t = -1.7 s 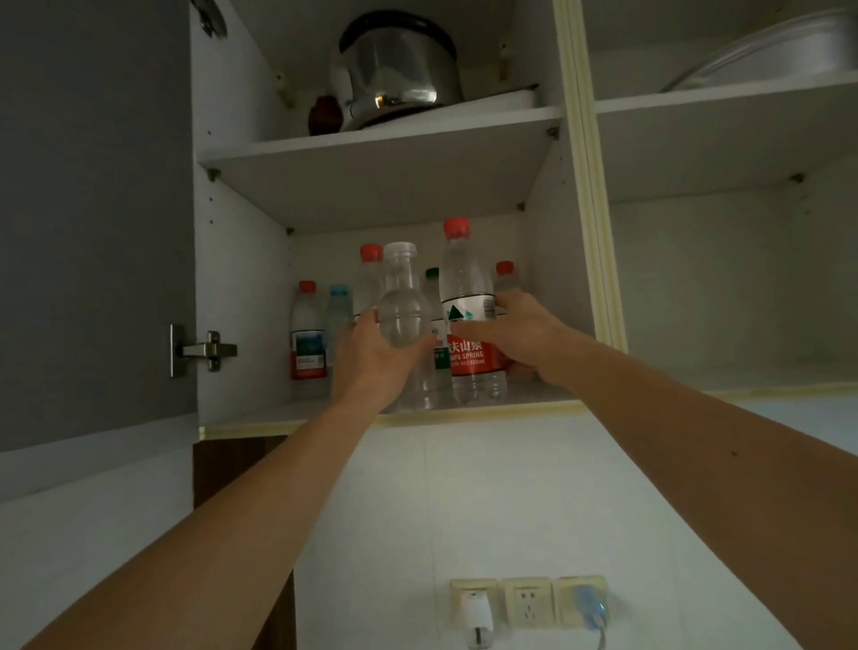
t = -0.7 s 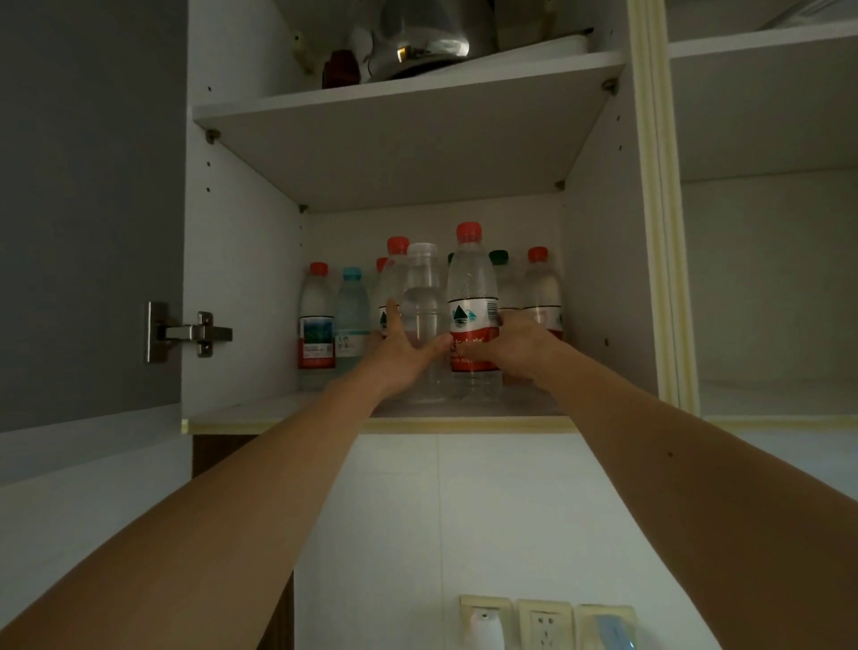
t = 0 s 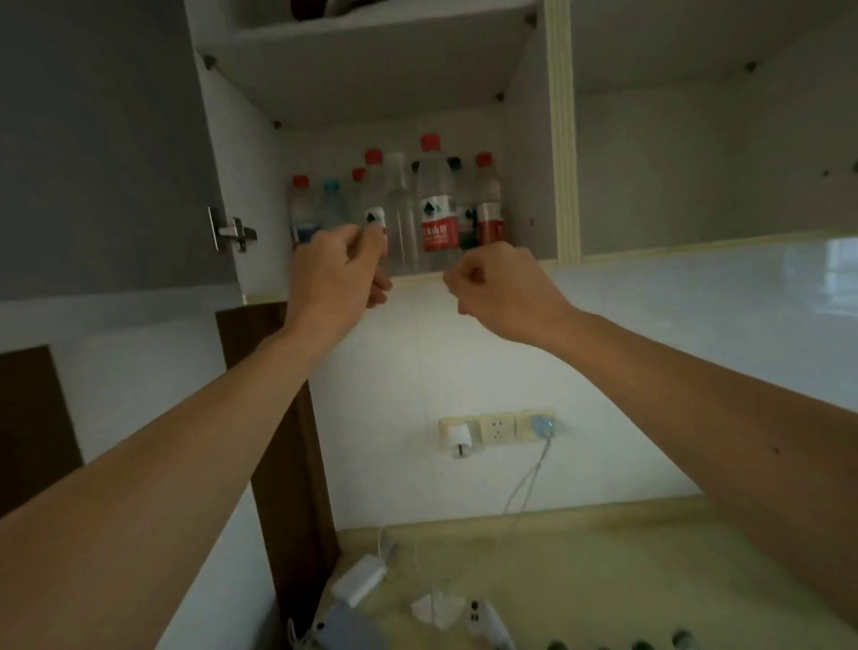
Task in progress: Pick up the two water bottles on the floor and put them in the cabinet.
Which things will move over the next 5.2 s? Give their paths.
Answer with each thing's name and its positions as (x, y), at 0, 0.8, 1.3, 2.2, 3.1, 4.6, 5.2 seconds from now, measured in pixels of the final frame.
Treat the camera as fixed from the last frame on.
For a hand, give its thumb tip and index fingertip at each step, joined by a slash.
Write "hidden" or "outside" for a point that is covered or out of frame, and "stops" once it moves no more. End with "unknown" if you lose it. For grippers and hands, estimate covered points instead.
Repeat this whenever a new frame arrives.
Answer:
left hand: (378, 226)/(387, 250) outside outside outside outside outside outside
right hand: (456, 270)/(468, 302) outside outside outside outside outside outside

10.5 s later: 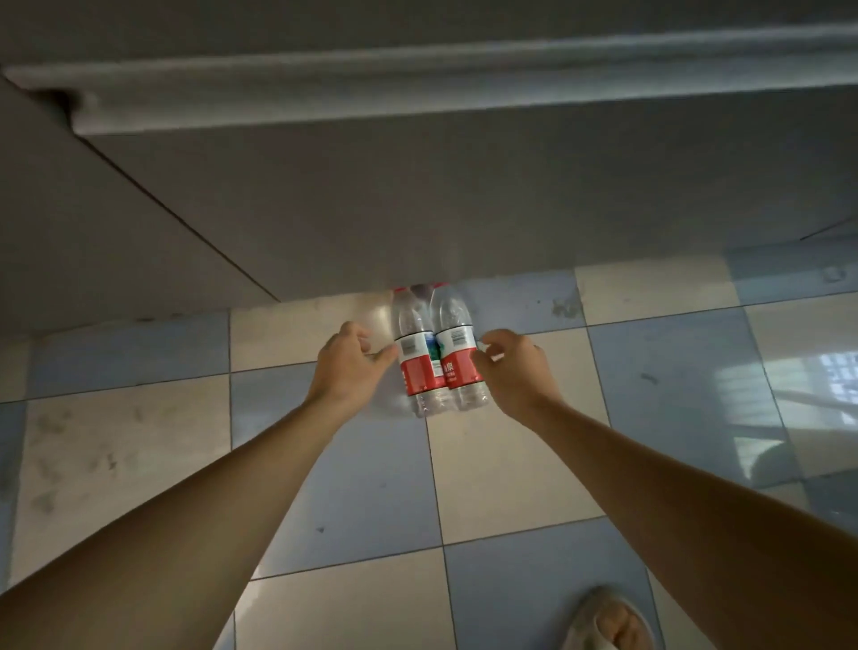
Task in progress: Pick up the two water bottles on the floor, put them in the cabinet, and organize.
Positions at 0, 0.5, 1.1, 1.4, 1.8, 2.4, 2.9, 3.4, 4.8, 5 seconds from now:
red-capped bottle with landscape label: (418, 352) (410, 372) (391, 424) (368, 402) (346, 383) (338, 386) (325, 391) hidden hidden hidden
red-capped bottle with landscape label: (459, 347) (448, 371) (435, 425) (436, 408) (427, 395) (431, 396) (421, 398) hidden hidden hidden
left hand: (397, 342)/(370, 334) (433, 393)/(390, 339) (410, 393)/(388, 366) (387, 387)/(360, 339) (372, 399)/(349, 354) (372, 411)/(334, 364) (361, 412)/(324, 370) unknown
right hand: (475, 346)/(479, 338) (452, 380)/(463, 358) (415, 392)/(435, 365) (418, 391)/(450, 345) (409, 405)/(435, 357) (415, 421)/(453, 369) (395, 418)/(424, 383) unknown

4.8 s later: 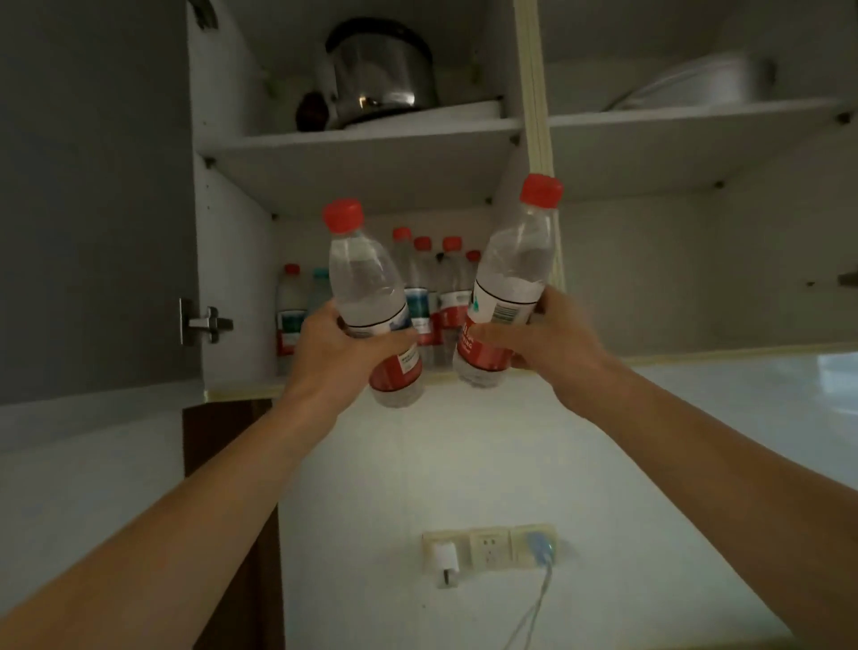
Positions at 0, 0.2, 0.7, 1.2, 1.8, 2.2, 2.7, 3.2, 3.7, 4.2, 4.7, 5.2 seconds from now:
red-capped bottle with landscape label: (374, 306) (376, 294) (385, 294) (381, 300) (381, 297) (381, 296) (382, 299) (383, 296) (384, 297) (371, 297) (345, 301) (310, 309)
red-capped bottle with landscape label: (508, 284) (491, 278) (480, 291) (487, 288) stops
red-capped bottle with logo label: hidden hidden (342, 290) (342, 290) (342, 290) (347, 307) (323, 311) (283, 313) (268, 314) (263, 308) stops
left hand: (415, 333)/(386, 299) (411, 311)/(387, 291) (409, 295)/(383, 274) (403, 299)/(385, 285) (337, 293)/(327, 282) (361, 319)/(347, 289) (346, 323)/(335, 291) (303, 333)/(305, 271) (287, 338)/(291, 288) (333, 271)/(320, 258) (356, 294)/(324, 238) (333, 326)/(318, 257)
right hand: (470, 336)/(492, 295) (467, 309)/(482, 279) (457, 310)/(476, 292) (457, 310)/(512, 252) (360, 319)/(403, 275) (361, 323)/(400, 282) (361, 323)/(401, 284) (363, 322)/(406, 283) (364, 323)/(407, 286) (353, 327)/(392, 288) (391, 303)/(401, 280) (386, 329)/(416, 283)

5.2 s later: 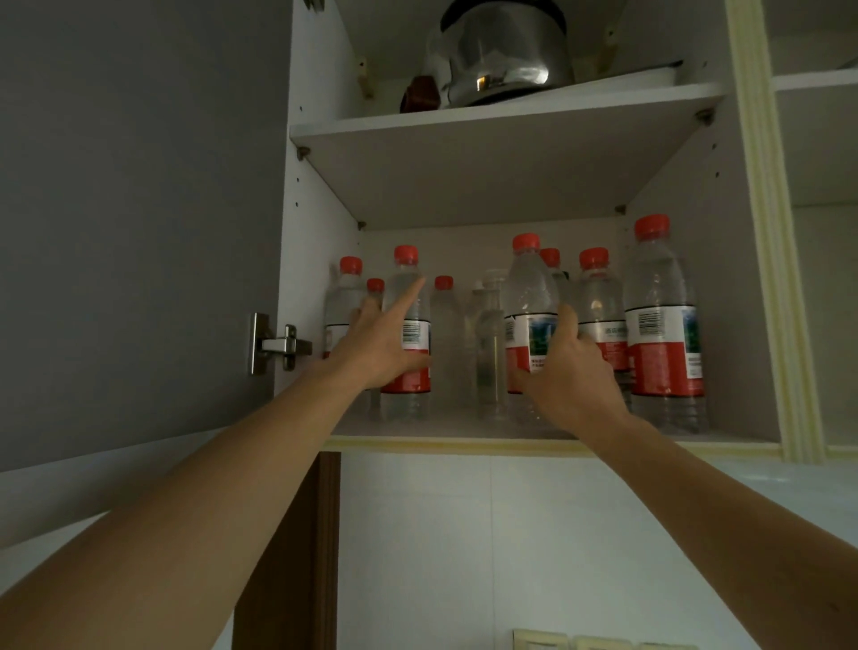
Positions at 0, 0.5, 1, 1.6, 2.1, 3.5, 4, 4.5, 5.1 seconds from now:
red-capped bottle with logo label: (560, 306) (560, 306) (560, 306) (560, 306) (560, 306) (560, 306) (560, 306) (548, 334) (535, 335)
red-capped bottle with landscape label: (532, 331) (474, 330) (440, 332) (434, 336) (436, 339) stops
left hand: (434, 359)/(421, 271) (422, 363)/(407, 284) (395, 378)/(384, 300) (401, 379)/(386, 301) (403, 377)/(389, 306) (515, 367)/(503, 288) (551, 248)/(548, 229) (544, 258)/(542, 256) (547, 261)/(537, 248)
right hand: (508, 369)/(549, 309) (453, 370)/(487, 315) (421, 370)/(455, 330) (425, 370)/(448, 339) (442, 349)/(451, 357) (572, 356)/(572, 331) (625, 366)/(677, 305) (630, 366)/(691, 302) (626, 368)/(690, 302)

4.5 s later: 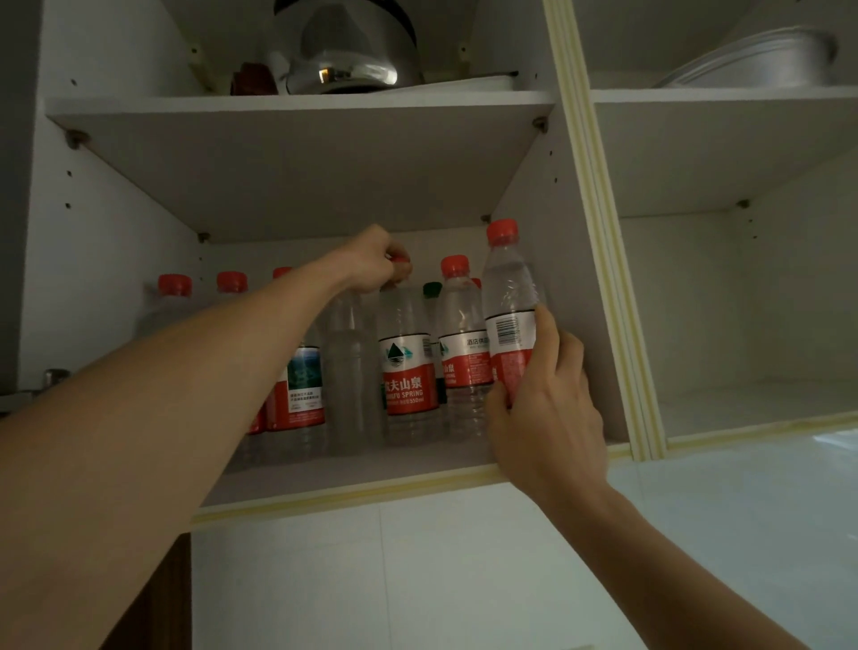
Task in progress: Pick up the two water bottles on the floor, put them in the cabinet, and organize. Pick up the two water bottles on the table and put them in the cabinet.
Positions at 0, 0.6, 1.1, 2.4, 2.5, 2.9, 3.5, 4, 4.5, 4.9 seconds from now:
red-capped bottle with landscape label: (515, 328) (514, 328) (515, 330) (509, 336) (505, 337) (498, 342) (501, 340) (562, 373) hidden hidden
left hand: (407, 267)/(407, 266) (410, 271)/(402, 258) (487, 323)/(451, 241) (455, 392)/(438, 291) (450, 398)/(438, 296) (420, 414)/(436, 305) (434, 392)/(418, 297) (419, 461)/(437, 479) outside outside
right hand: (491, 378)/(540, 305) (488, 380)/(539, 306) (493, 383)/(548, 310) (492, 386)/(530, 344) (488, 386)/(523, 345) (478, 389)/(517, 349) (482, 382)/(513, 345) (572, 547)/(550, 534) outside outside

